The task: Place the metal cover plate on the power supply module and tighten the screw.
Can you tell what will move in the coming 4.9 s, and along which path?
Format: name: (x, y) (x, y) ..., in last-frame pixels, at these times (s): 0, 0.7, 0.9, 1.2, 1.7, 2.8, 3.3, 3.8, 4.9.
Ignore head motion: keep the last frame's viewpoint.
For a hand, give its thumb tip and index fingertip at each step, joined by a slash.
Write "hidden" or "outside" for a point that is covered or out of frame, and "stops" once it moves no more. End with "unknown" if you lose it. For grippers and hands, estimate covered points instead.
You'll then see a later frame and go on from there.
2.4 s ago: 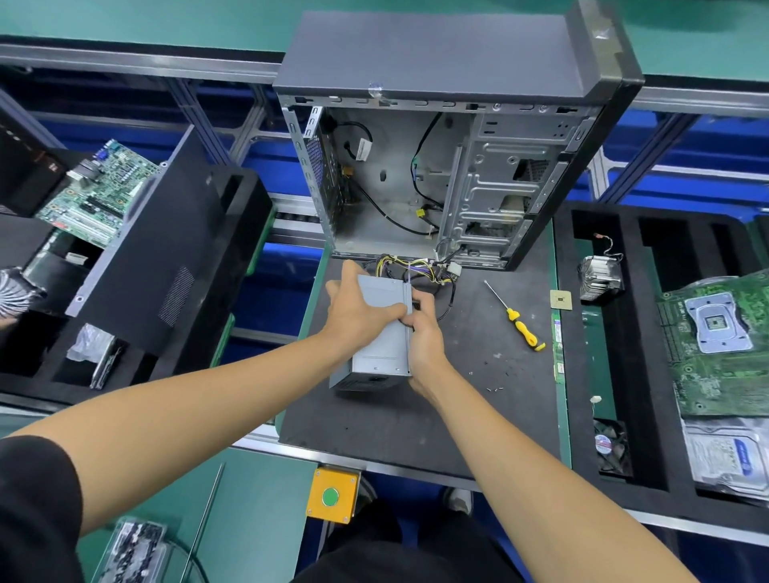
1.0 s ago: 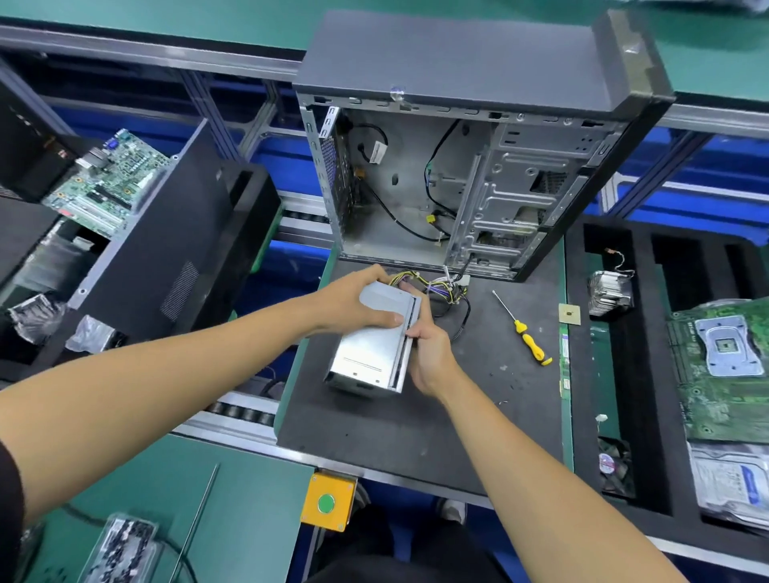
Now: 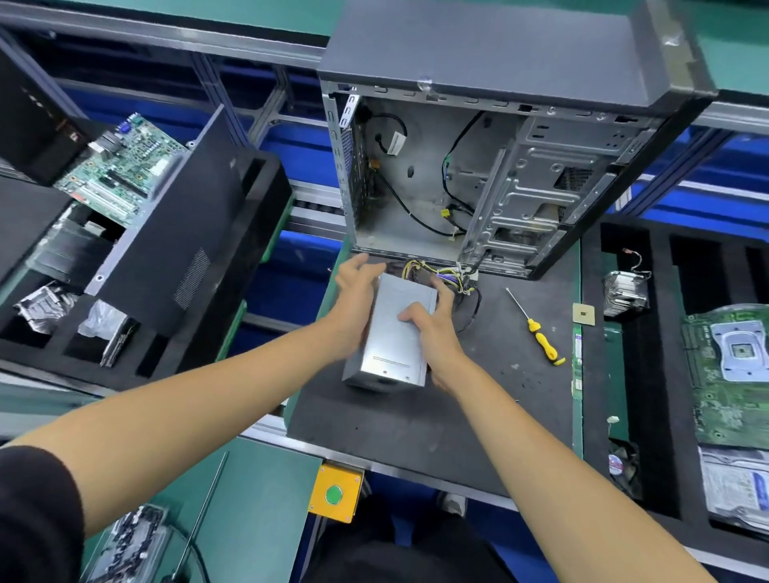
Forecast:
silver power supply with metal cover: (392, 334) (406, 343) (400, 336) (387, 333) (390, 331) (387, 336) (404, 353) stops
yellow-handled screwdriver: (538, 333) (538, 333) (538, 333) (538, 333) (538, 333) (538, 333) (538, 333) (538, 333) (568, 322)
left hand: (384, 267)/(371, 257) (377, 321)/(379, 334) (380, 317)/(359, 307) (396, 320)/(347, 281) (374, 317)/(370, 299) (396, 299)/(370, 311) (388, 317)/(358, 294) (400, 293)/(389, 313) (480, 386)/(484, 370)
right hand: (400, 314)/(425, 280) (438, 351)/(453, 339) (429, 353)/(425, 330) (417, 313)/(442, 307) (415, 312)/(438, 285) (423, 305)/(437, 280) (443, 316)/(457, 307) (450, 313)/(458, 317) (579, 327)/(578, 330)

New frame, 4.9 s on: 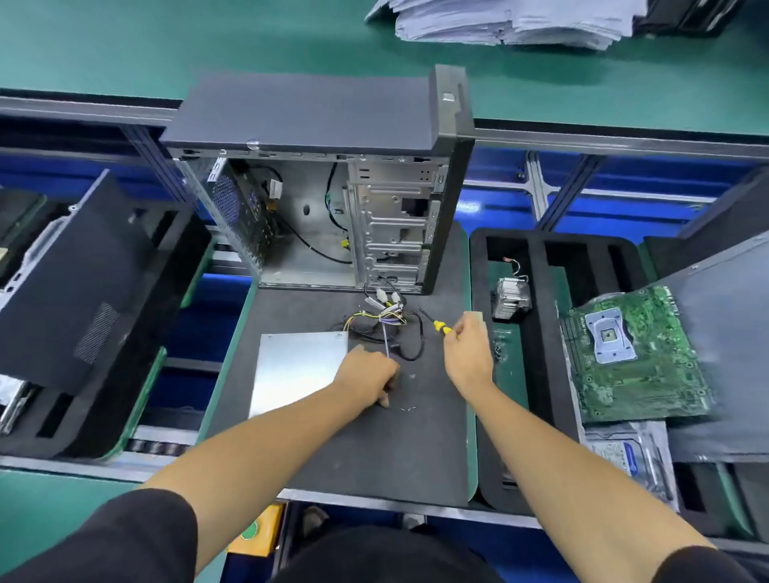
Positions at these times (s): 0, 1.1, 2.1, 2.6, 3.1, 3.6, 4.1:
yellow-handled screwdriver: (446, 329) (425, 301) (314, 303) (245, 286) (242, 292) (238, 300) (248, 280)
small screw: hidden (369, 327) (305, 331) (264, 326) (272, 334) (269, 335) (260, 330)
left hand: (381, 399)/(385, 383) (367, 335)/(363, 335) (302, 341)/(298, 341) (264, 331)/(260, 331) (272, 335)/(266, 335) (275, 337)/(262, 341) (260, 329)/(255, 327)
right hand: (457, 333)/(456, 336) (450, 287)/(445, 293) (328, 284)/(324, 288) (246, 275)/(237, 273) (240, 282)/(229, 283) (238, 294)/(231, 293) (254, 270)/(247, 267)

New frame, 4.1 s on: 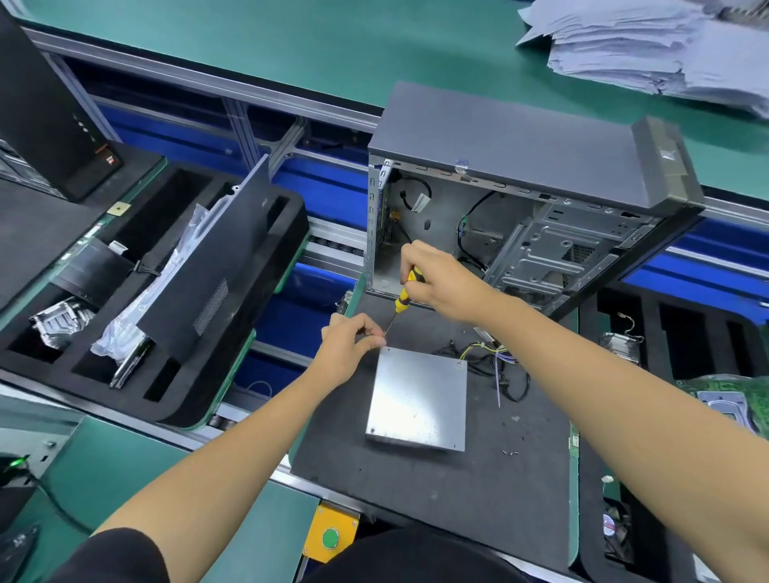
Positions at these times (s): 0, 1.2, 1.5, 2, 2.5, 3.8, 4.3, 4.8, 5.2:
yellow-handled screwdriver: (405, 296) (399, 309) (396, 310) (394, 313) (391, 321) stops
left hand: (383, 341)/(382, 339) (391, 349)/(388, 348) stops
right hand: (412, 287)/(409, 284) (401, 301)/(398, 297) (398, 301)/(395, 298) (394, 306)/(393, 302) (396, 307)/(396, 299) (403, 307)/(384, 296) (410, 308)/(390, 302) stops

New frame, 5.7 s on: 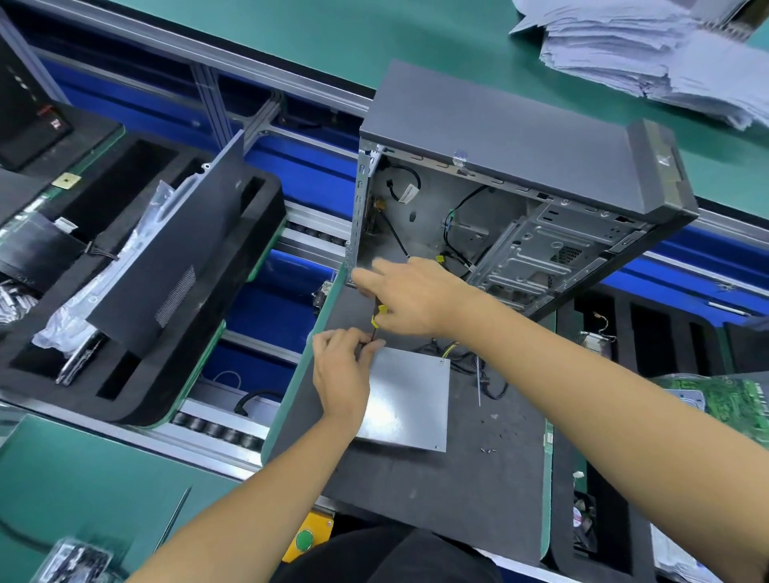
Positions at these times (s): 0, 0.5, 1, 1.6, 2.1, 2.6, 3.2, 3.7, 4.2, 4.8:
left hand: (379, 344)/(371, 349) (386, 338)/(375, 348) (386, 339)/(376, 339) (385, 339)/(372, 344) (381, 341)/(372, 353) (384, 342)/(377, 348) (384, 341)/(374, 349) (384, 340)/(380, 332) (390, 342)/(373, 338) (380, 341)/(366, 355)
right hand: (382, 308)/(375, 295) (374, 313)/(381, 296) (392, 303)/(396, 292) (382, 294)/(402, 282) (383, 306)/(382, 287) (388, 299)/(381, 291) (398, 291)/(392, 291) (390, 298)/(389, 287) (384, 298)/(404, 281) (389, 303)/(378, 283)

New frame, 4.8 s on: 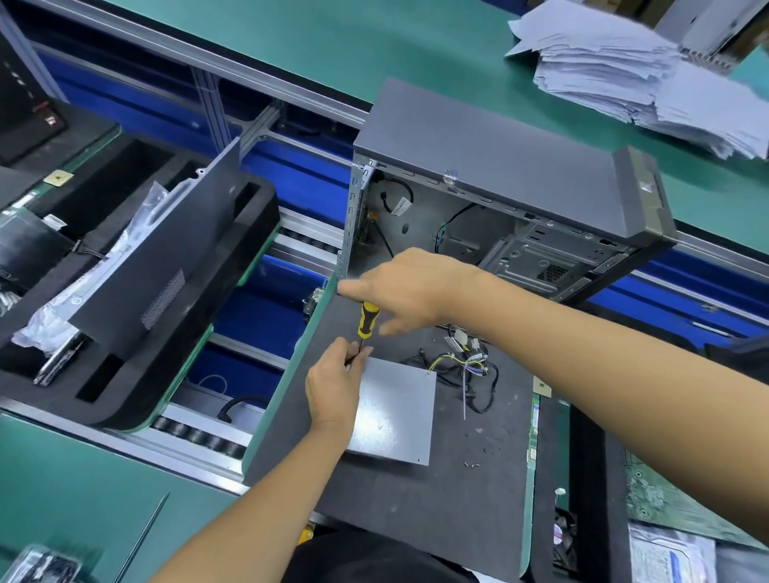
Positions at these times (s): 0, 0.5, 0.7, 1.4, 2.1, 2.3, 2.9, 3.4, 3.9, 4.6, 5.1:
yellow-handled screwdriver: (367, 322) (372, 330) (369, 327) (369, 326) (386, 332) (475, 358) (562, 430) (562, 377) (522, 344) (461, 348) (455, 346)
small screw: hidden hidden hidden hidden hidden hidden hidden (490, 388) (460, 370) (434, 377) (434, 377)
left hand: (367, 351)/(352, 366) (369, 351)/(355, 366) (368, 351)/(355, 366) (367, 351)/(355, 364) (385, 356)/(373, 363) (458, 407)/(435, 376) (460, 470)/(465, 456) (481, 389)/(481, 387) (451, 377)/(453, 373) (434, 379)/(432, 374) (436, 376)/(432, 373)
right hand: (376, 315)/(366, 295) (377, 321)/(351, 307) (387, 304)/(372, 305) (378, 313)/(374, 302) (381, 323)/(386, 309) (475, 344)/(486, 338) (563, 421)/(576, 419) (572, 367)/(585, 365) (527, 335)/(537, 331) (462, 334)/(471, 329) (456, 330)/(463, 326)

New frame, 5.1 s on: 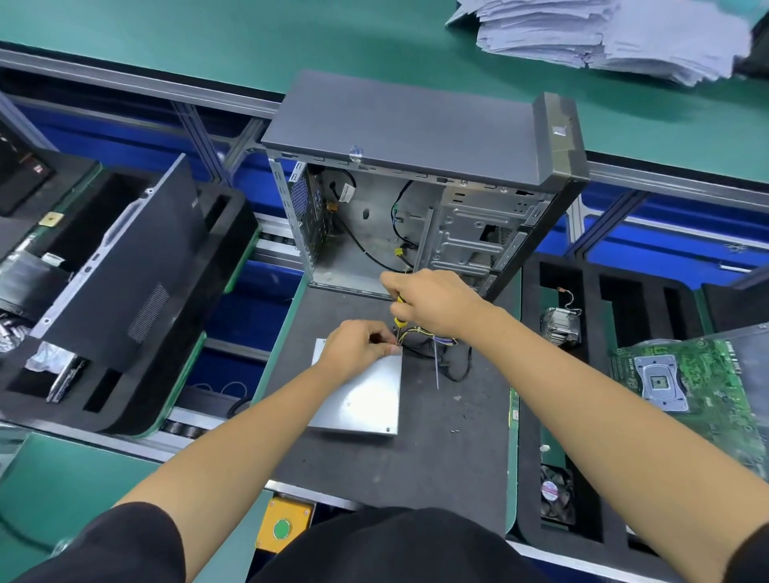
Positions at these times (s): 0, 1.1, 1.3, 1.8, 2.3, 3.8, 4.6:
left hand: (400, 349)/(394, 347) (400, 347)/(392, 347) (401, 350)/(393, 340) (402, 350)/(394, 343) (405, 349)/(394, 343) (419, 327)/(403, 317) (398, 331)/(410, 317)
right hand: (400, 302)/(404, 297) (409, 301)/(397, 295) (394, 301)/(399, 293) (398, 305)/(421, 300) (394, 301)/(414, 292) (403, 302)/(392, 297) (403, 302)/(383, 299)

